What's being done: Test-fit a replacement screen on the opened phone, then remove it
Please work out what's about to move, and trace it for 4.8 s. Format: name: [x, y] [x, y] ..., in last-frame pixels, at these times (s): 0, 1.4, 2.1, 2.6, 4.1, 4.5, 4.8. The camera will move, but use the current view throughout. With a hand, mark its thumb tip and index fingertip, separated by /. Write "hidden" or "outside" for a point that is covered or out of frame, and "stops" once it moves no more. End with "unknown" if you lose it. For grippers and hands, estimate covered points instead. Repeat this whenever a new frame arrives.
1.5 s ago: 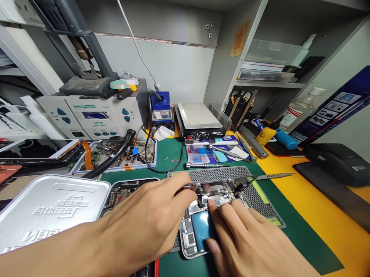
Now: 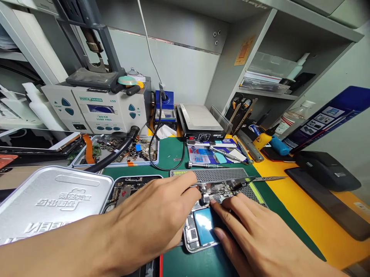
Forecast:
left hand: [179, 202]/[193, 210] [178, 202]/[196, 212] [184, 201]/[200, 209] [199, 207]/[204, 205] [185, 205]/[202, 211] [194, 207]/[197, 213] [198, 204]/[198, 211]
right hand: [223, 228]/[211, 208] [234, 226]/[211, 212] [230, 225]/[210, 210] [234, 226]/[211, 209] [242, 226]/[210, 204] [242, 222]/[211, 205] [241, 220]/[212, 207]

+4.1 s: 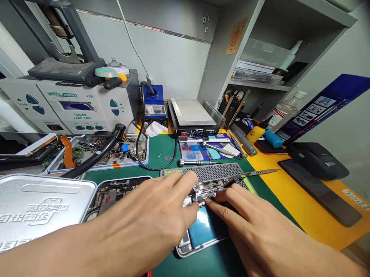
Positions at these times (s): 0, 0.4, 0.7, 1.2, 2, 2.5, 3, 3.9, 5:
replacement phone screen: [208, 185] [208, 186] [208, 186] [208, 185] [209, 184] [210, 185] [208, 183] [208, 183] [215, 177]
left hand: [176, 207]/[194, 211] [184, 209]/[189, 214] [188, 206]/[190, 211] [185, 204]/[195, 207] [179, 201]/[193, 206] [174, 204]/[188, 211] [165, 206]/[192, 208] [165, 204]/[187, 213] [200, 198]/[214, 192]
right hand: [236, 224]/[203, 203] [236, 220]/[204, 205] [234, 218]/[205, 206] [232, 219]/[207, 210] [225, 219]/[214, 223] [224, 220]/[216, 227] [227, 219]/[214, 218] [220, 218]/[215, 227] [231, 180]/[223, 178]

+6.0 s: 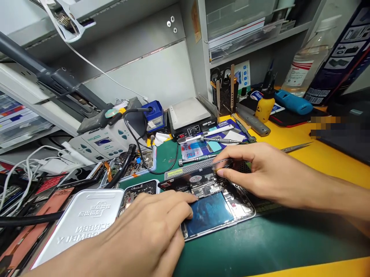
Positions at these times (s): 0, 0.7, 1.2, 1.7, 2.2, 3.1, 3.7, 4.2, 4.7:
left hand: [179, 221]/[193, 219] [177, 226]/[192, 219] [179, 229]/[187, 229] [170, 228]/[186, 230] [184, 224]/[190, 224] [181, 229]/[192, 237] [208, 228]/[203, 221] [187, 225]/[186, 240] [179, 244]/[188, 249]

